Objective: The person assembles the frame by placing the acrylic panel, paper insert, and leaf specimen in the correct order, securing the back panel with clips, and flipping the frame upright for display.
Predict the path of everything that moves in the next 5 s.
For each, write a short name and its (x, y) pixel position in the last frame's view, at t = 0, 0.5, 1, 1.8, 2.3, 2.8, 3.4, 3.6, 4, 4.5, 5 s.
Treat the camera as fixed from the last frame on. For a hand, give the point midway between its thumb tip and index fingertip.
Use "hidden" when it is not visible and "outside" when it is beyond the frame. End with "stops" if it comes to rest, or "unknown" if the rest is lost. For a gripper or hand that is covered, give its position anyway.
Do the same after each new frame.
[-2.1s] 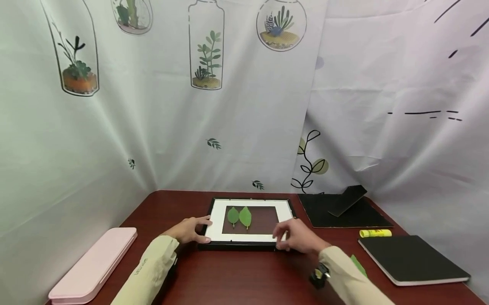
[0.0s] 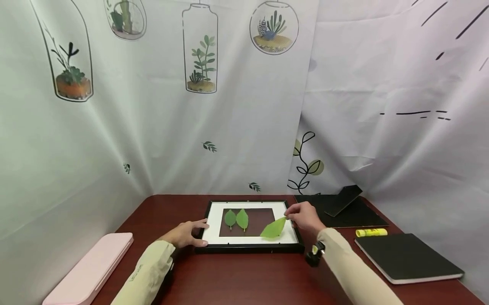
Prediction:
large light green leaf: (274, 229) (264, 221) (264, 220) (258, 218) stops
right hand: (285, 219) (277, 221) (276, 225) (266, 231) (267, 229) (271, 225) (289, 236) (290, 238) (293, 239) (293, 240) (295, 243)

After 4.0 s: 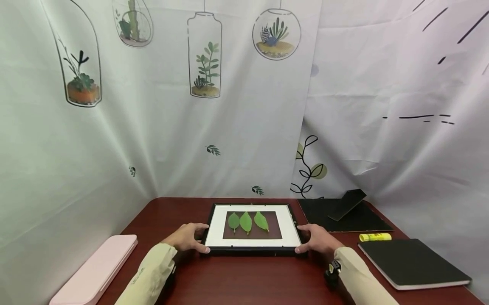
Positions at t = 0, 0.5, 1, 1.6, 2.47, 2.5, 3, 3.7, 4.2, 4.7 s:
black picture frame with white mat: (253, 228) (253, 228) (255, 231) (256, 230) (255, 226) (255, 226) (255, 228) (254, 228) (251, 244) (251, 244)
black back panel with kickstand: (342, 214) (342, 214) (342, 214) (339, 212) (334, 212) (334, 212) (326, 213) (328, 209) (300, 203) (266, 214)
left hand: (203, 244) (202, 244) (202, 247) (201, 248) (202, 248) (202, 248) (202, 248) (202, 248) (234, 215) (245, 217)
right hand: (295, 243) (296, 244) (297, 247) (328, 224) (333, 209) (333, 210) (325, 211) (332, 193) (305, 188) (272, 198)

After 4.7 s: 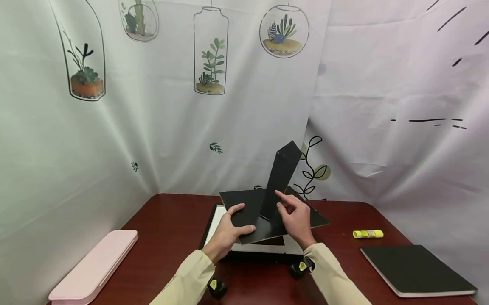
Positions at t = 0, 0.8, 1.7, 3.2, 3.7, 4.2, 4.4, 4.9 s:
black back panel with kickstand: (268, 215) (251, 217) (255, 229) (255, 225) (254, 227) stops
left hand: (246, 216) (217, 220) (211, 235) (210, 237) (208, 243) stops
right hand: (274, 199) (292, 218) (300, 241) (297, 236) (294, 242) (291, 247) (289, 248) (294, 239)

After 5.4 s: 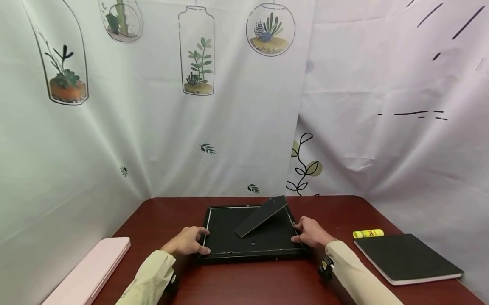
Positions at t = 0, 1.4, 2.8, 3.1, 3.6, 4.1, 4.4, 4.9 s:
left hand: (204, 247) (211, 246) (216, 243) (218, 241) (214, 239) (207, 236) stops
right hand: (293, 239) (286, 243) (284, 234) stops

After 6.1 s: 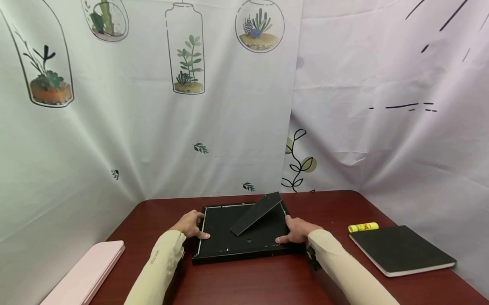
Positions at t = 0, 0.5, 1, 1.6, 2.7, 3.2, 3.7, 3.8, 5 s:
black picture frame with white mat: (247, 255) (247, 254) (249, 254) (247, 255) (252, 284) stops
black back panel with kickstand: (245, 228) (246, 227) (246, 226) (245, 228) (248, 247) stops
left hand: (201, 229) (203, 226) (200, 224) (200, 226) (197, 248) (200, 242) (215, 229) (215, 229) (212, 233)
right hand: (280, 232) (281, 232) (280, 233) (263, 213) (264, 226) (264, 227) (264, 229) stops

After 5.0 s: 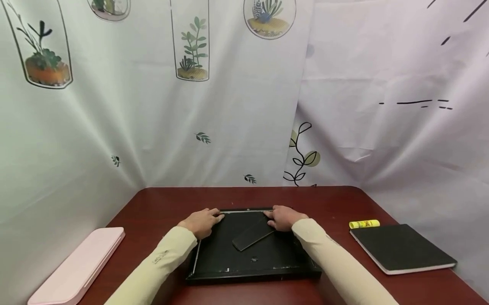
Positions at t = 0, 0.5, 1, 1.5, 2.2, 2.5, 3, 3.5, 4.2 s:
black picture frame with white mat: (251, 275) (250, 276) (249, 274) (229, 215) (228, 190) (235, 189) (249, 185) stops
black back panel with kickstand: (248, 240) (247, 240) (245, 239) (237, 205) (239, 181) (244, 179) (263, 192) (267, 201) (269, 202)
left hand: (212, 224) (196, 256) (194, 252) (191, 183) (226, 176) (230, 200) (243, 212) (242, 214) (230, 220)
right hand: (262, 222) (244, 240) (238, 241) (232, 200) (238, 185) (245, 189) (260, 196) (263, 200) (275, 204)

